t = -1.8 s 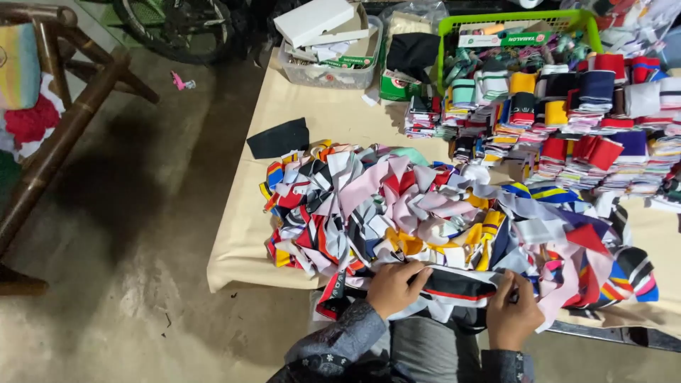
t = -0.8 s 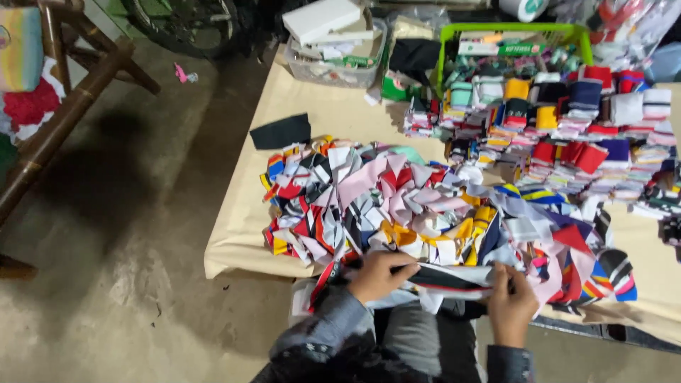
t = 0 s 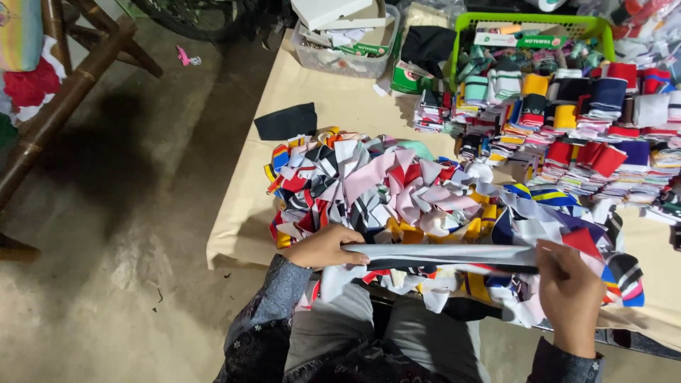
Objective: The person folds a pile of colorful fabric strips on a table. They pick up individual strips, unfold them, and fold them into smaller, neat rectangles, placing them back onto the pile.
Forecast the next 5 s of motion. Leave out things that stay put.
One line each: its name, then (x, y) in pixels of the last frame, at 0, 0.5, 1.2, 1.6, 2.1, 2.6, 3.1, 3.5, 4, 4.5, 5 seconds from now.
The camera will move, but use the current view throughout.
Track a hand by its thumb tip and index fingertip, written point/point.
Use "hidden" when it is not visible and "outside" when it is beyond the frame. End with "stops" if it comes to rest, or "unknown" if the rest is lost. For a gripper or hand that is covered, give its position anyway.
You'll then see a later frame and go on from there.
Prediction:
black fabric strip with red and white stripes and grey back: (442, 259) (433, 259) (440, 259) (455, 266) (434, 290) (450, 291) (417, 288) (418, 291) (417, 308) (435, 293) (440, 288)
left hand: (367, 263)/(368, 257) (364, 240)/(363, 231) (348, 254)/(351, 245) (418, 297)/(423, 290) (411, 296)/(416, 281) (431, 336)/(405, 327) (396, 274)/(397, 287) (391, 273)/(392, 268) (394, 284)/(403, 273) (418, 307)/(415, 305) (412, 307)/(411, 310)
right hand: (543, 257)/(541, 246) (524, 283)/(533, 257) (447, 283)/(457, 254) (433, 284)/(427, 273) (412, 317)/(392, 323) (487, 274)/(487, 250) (420, 321)/(411, 292) (449, 304)/(433, 290) (423, 332)/(418, 318) (432, 330)/(428, 292) (444, 321)/(442, 292)

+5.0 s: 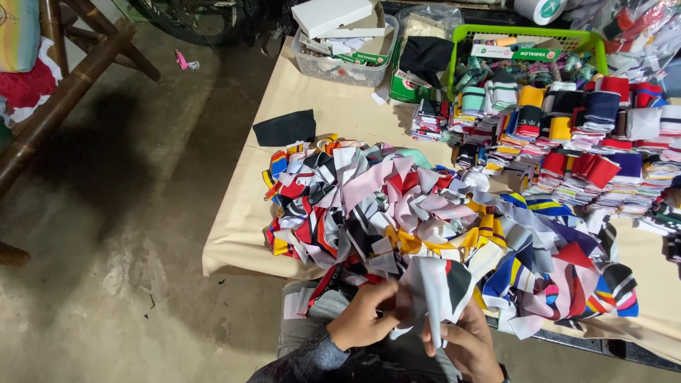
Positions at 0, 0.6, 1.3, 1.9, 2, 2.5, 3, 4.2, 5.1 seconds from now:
black fabric strip with red and white stripes and grey back: (434, 294) (407, 286) (401, 288) (400, 289) (401, 290) (397, 296) (402, 293) (415, 273) (419, 292)
left hand: (406, 313)/(405, 316) (396, 290)/(397, 284) (402, 293)/(402, 287) (394, 283)/(396, 292) (396, 284)/(399, 288) (397, 286)/(397, 293) (398, 285)/(400, 290) (392, 277)/(398, 266) (410, 290)/(412, 279)
right hand: (437, 327)/(436, 298) (400, 317)/(397, 295) (407, 301)/(402, 284) (410, 296)/(418, 311) (411, 297)/(431, 315) (405, 309)/(401, 295) (405, 306)/(410, 276) (448, 273)/(449, 264) (429, 281)/(424, 282)

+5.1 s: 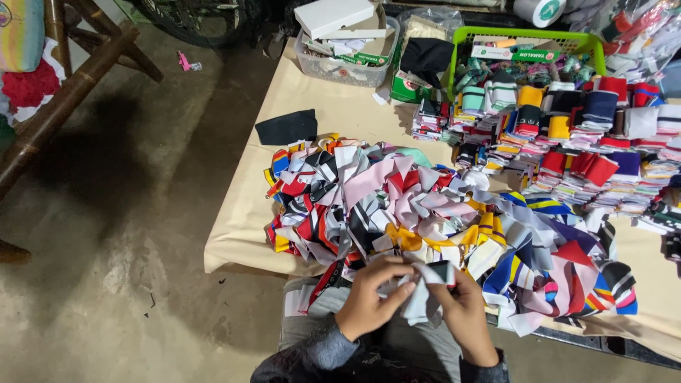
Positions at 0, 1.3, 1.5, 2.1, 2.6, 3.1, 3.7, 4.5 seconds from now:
black fabric strip with red and white stripes and grey back: (421, 288) (409, 293) (400, 277) (404, 275) (402, 276) (400, 276) (396, 278) (392, 271)
left hand: (413, 285)/(415, 275) (400, 269)/(411, 273) (378, 264)/(386, 272) (403, 280)/(406, 253) (403, 278)/(403, 253) (398, 272)/(396, 243) (365, 248)/(369, 232) (378, 257)/(363, 223)
right hand: (431, 277)/(426, 279) (413, 322)/(405, 294) (414, 314)/(409, 284) (398, 320)/(401, 298) (395, 324)/(390, 318) (400, 315)/(407, 325) (426, 302)/(428, 304) (419, 300)/(417, 294)

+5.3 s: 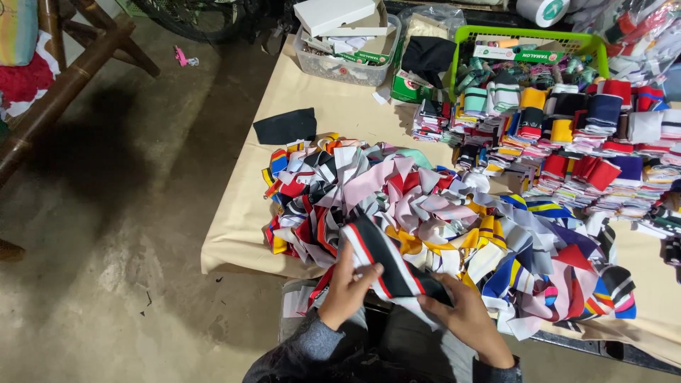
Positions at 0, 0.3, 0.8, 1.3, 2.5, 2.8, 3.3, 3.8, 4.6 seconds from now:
black fabric strip with red and white stripes and grey back: (388, 269) (398, 279) (393, 277) (387, 265) (400, 281) (397, 281) (397, 282) (404, 282) (409, 287)
left hand: (380, 265)/(367, 227) (400, 290)/(398, 250) (384, 270)/(361, 233) (359, 246)/(351, 237) (387, 262)/(394, 259) (383, 261)/(391, 261) (384, 262)/(392, 261) (401, 280)/(407, 257) (407, 286)/(419, 266)
right hand: (418, 298)/(422, 283) (406, 311)/(410, 268) (403, 303)/(394, 287) (412, 289)/(408, 268) (412, 278)/(406, 275) (412, 278)/(406, 271) (412, 280)/(406, 276) (412, 280)/(408, 277) (411, 286)/(405, 280)

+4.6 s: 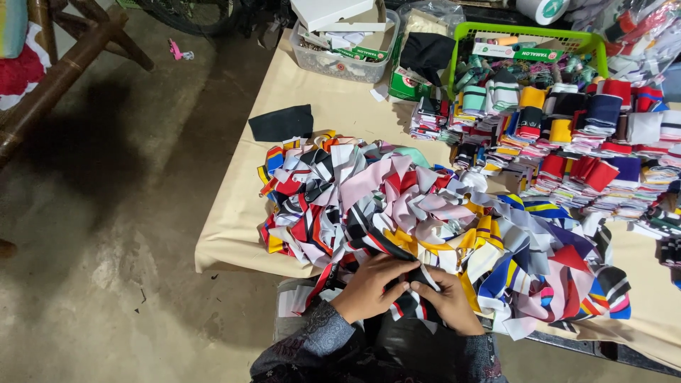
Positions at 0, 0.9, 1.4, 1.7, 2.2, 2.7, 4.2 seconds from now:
black fabric strip with red and white stripes and grey back: (409, 285) (409, 290) (407, 292) (407, 294) (395, 287) (391, 289) (395, 284)
left hand: (407, 284)/(419, 263) (407, 286)/(403, 279) (402, 285)/(399, 277) (403, 288)/(403, 278) (386, 265)/(384, 260) (384, 260)/(379, 254) (388, 258)/(386, 258)
right hand: (410, 284)/(405, 278) (421, 275)/(428, 294) (415, 283)/(410, 283) (409, 291)/(402, 274) (406, 291)/(403, 278) (395, 294)/(395, 271) (410, 268)/(403, 269)

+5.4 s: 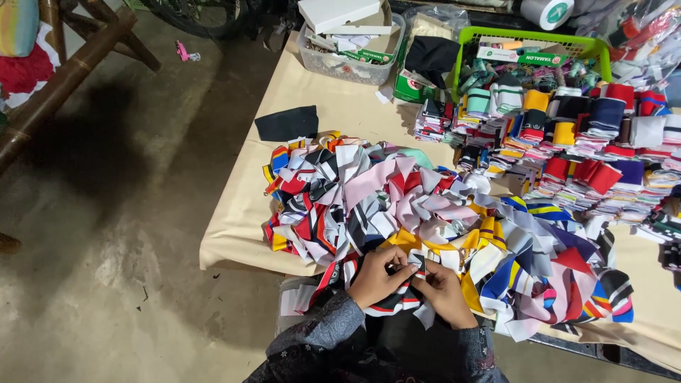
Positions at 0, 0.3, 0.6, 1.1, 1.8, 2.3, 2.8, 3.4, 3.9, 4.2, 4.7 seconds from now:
black fabric strip with red and white stripes and grey back: (402, 289) (403, 290) (402, 291) (404, 289) (405, 289) (403, 290) (405, 285) (392, 290) (384, 284) (393, 281) (405, 273)
left hand: (415, 267)/(402, 269) (412, 269)/(406, 269) (410, 268)/(410, 264) (413, 274)/(411, 264) (391, 283)/(368, 286) (369, 290)/(354, 290) (375, 283)/(366, 283) (347, 303)/(350, 296) (327, 283)/(336, 258) (321, 288)/(329, 272) (323, 263)/(319, 270)
right hand: (411, 278)/(409, 277) (413, 276)/(407, 269) (405, 278)/(402, 264) (419, 272)/(412, 263) (441, 275)/(431, 252) (451, 272)/(447, 270) (465, 274)/(466, 275) (490, 276)/(487, 281) (479, 277)/(485, 281) (498, 275)/(505, 272) (516, 258)/(520, 290)

